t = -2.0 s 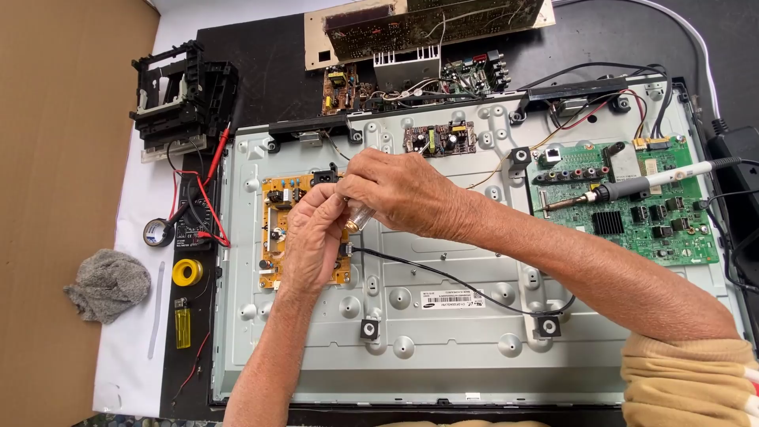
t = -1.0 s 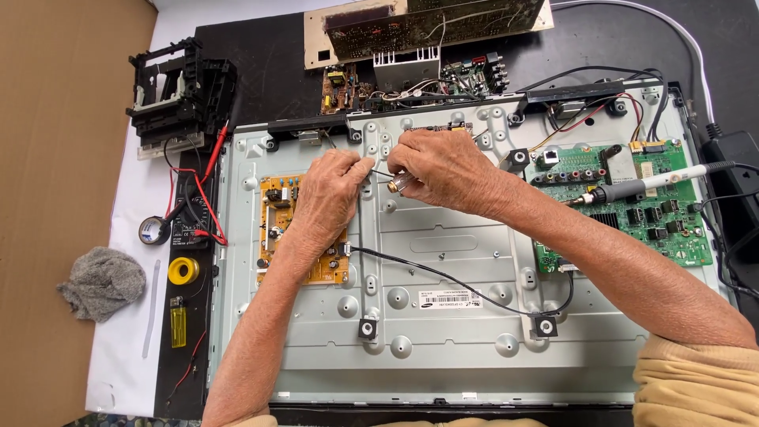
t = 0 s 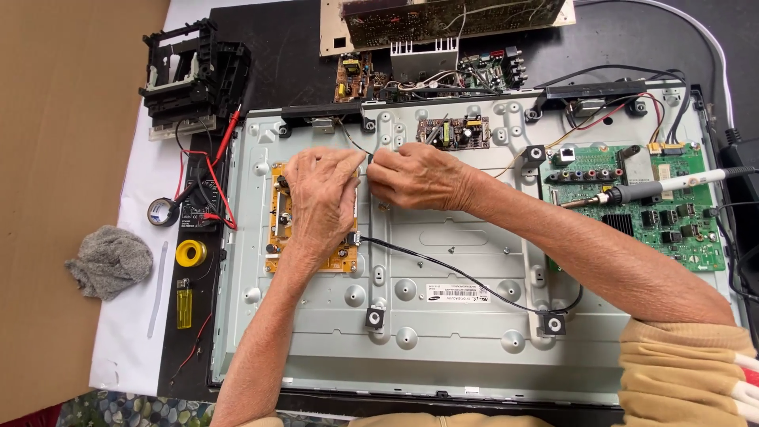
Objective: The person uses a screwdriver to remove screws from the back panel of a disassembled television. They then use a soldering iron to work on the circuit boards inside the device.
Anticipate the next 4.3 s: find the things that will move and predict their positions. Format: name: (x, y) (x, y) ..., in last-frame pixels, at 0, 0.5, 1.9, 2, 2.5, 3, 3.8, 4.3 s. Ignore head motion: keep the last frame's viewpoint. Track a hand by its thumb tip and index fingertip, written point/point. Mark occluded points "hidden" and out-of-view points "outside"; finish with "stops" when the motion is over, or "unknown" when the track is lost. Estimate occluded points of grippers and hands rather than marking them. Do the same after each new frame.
clear-handled screwdriver with brass cap: (425, 142) (411, 131) (390, 133) (393, 132) (406, 131) (411, 131) (402, 201) (425, 176)
left hand: (354, 176)/(365, 154) (349, 186)/(353, 178) (357, 234)/(372, 217) (359, 232)/(375, 210) (360, 222)/(373, 204) (360, 217)/(374, 203) (352, 214)/(376, 179) (362, 212)/(373, 178)
right hand: (374, 185)/(380, 182) (383, 169)/(379, 179) (370, 166)/(374, 177) (371, 166)/(375, 176) (373, 168)/(373, 174) (375, 165)/(374, 173) (387, 210)/(403, 178) (406, 185)/(405, 171)

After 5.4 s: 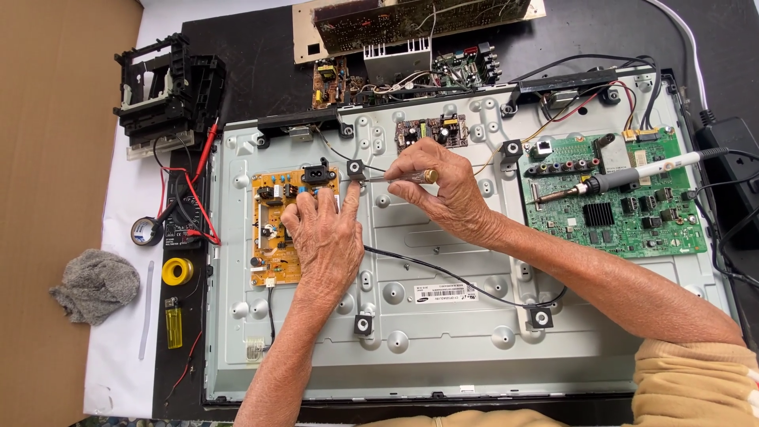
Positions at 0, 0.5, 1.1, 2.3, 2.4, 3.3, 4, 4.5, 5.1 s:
clear-handled screwdriver with brass cap: (406, 177) (407, 174) (411, 165) (408, 175) (408, 175) (408, 172) (401, 170) (387, 163) (370, 163)
right hand: (387, 180)/(386, 173) (391, 175)/(387, 169) (402, 159)/(399, 157) (392, 177)/(389, 171) (391, 177)/(390, 171) (393, 174)/(392, 168) (384, 174)/(381, 168) (369, 169)/(367, 166) (358, 172)/(356, 164)

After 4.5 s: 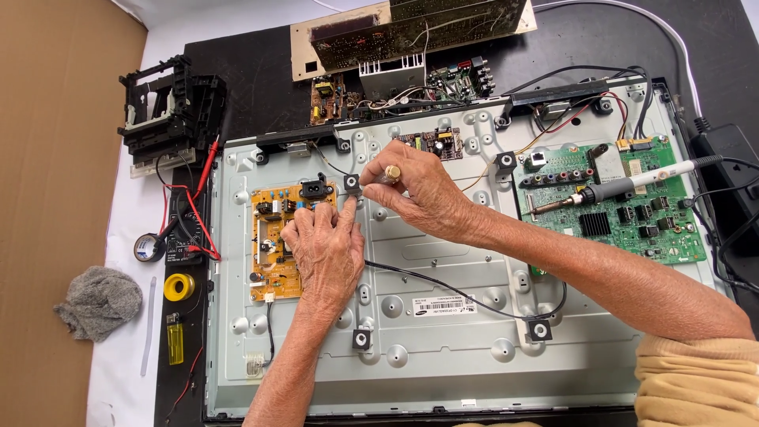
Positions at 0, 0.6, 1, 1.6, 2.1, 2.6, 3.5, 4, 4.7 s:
clear-handled screwdriver with brass cap: (382, 179) (365, 179) (361, 177) (346, 179) (338, 204) hidden hidden hidden hidden
left hand: (352, 223)/(352, 200) (351, 224)/(351, 201) (351, 224)/(352, 200) (350, 224)/(351, 198) (351, 225)/(348, 214) (349, 226)/(343, 229) (352, 224)/(343, 231) (352, 222)/(343, 234) (354, 224)/(344, 227)
right hand: (364, 185)/(362, 182) (354, 188)/(352, 180) (355, 185)/(341, 154) (339, 185)/(329, 165) (343, 187)/(311, 176) (337, 203)/(317, 194) (328, 195)/(319, 186) (319, 205)/(324, 187) (319, 199)/(316, 183)

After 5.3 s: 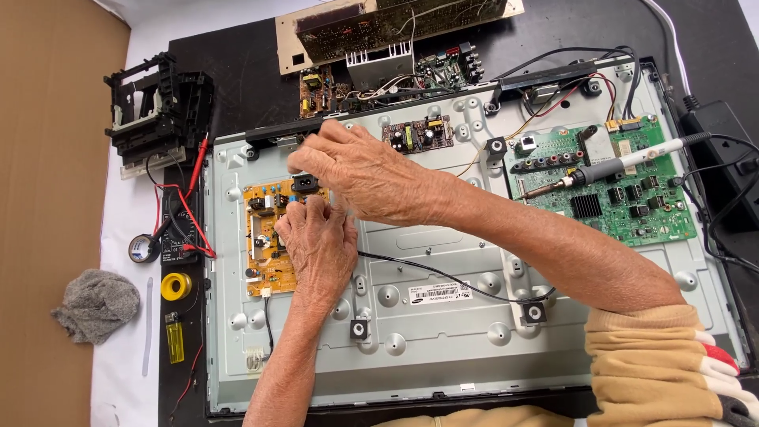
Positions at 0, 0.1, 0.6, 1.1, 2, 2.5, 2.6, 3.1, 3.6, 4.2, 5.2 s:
clear-handled screwdriver with brass cap: hidden hidden (331, 211) (318, 201) (313, 188) (324, 182) (327, 183) (323, 188) (342, 188) (526, 308) (494, 318)
left hand: (346, 214)/(339, 209) (344, 214)/(338, 219) (337, 206)/(332, 213) (333, 181)/(333, 186) (328, 180)/(326, 174) (352, 181)/(328, 168) (341, 180)/(329, 176) (342, 186)/(333, 170) (352, 203)/(340, 168) (382, 280)/(382, 262) (398, 277)/(399, 268)
right hand: (315, 179)/(305, 173) (307, 190)/(311, 171) (300, 192)/(325, 171) (304, 180)/(316, 166) (303, 195)/(311, 181) (310, 195)/(323, 172) (312, 200)/(325, 172) (315, 194)/(316, 182) (330, 196)/(332, 187) (528, 334)/(535, 309) (502, 346)/(500, 331)

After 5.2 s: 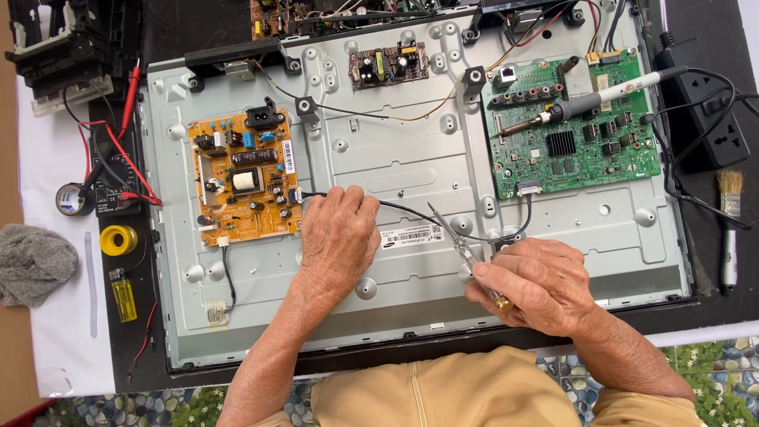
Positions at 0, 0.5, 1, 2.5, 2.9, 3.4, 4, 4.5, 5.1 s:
clear-handled screwdriver with brass cap: (467, 255) (452, 259) (440, 261) (466, 229) (469, 231) (496, 251) (395, 233) (405, 225) (360, 279)
left hand: (368, 224)/(369, 214) (308, 241)/(311, 240) (308, 247)/(313, 243) (313, 275)/(319, 267) (314, 275)/(327, 269) (309, 265)/(314, 257) (286, 309)/(285, 304) (309, 308)/(310, 301) (325, 297)/(325, 300)
right hand: (475, 283)/(475, 266) (461, 287)/(461, 270) (451, 288)/(448, 271) (480, 248)/(495, 230) (482, 246)/(500, 230) (525, 289)/(543, 263) (318, 275)/(331, 269) (332, 294)/(336, 264) (369, 335)/(359, 314)

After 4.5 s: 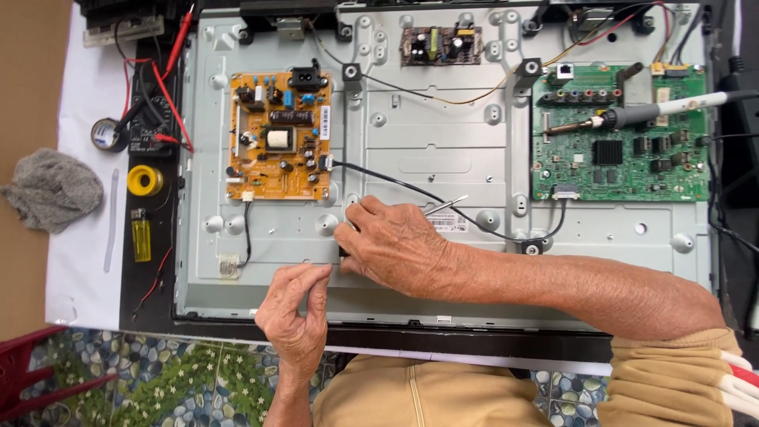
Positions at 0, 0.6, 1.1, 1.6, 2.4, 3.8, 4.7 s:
clear-handled screwdriver with brass cap: (432, 210) (388, 248) (401, 256) (398, 267) (383, 291) stops
left hand: (325, 273)/(327, 267) (342, 267)/(341, 269) (346, 256)/(344, 260) (343, 257)/(337, 256) (346, 261)/(331, 256) (343, 262)/(338, 258) (342, 261)/(341, 262)
right hand: (347, 266)/(357, 237) (389, 303)/(381, 283) (406, 303)/(390, 289) (409, 299)/(397, 281) (391, 319)/(382, 300) stops

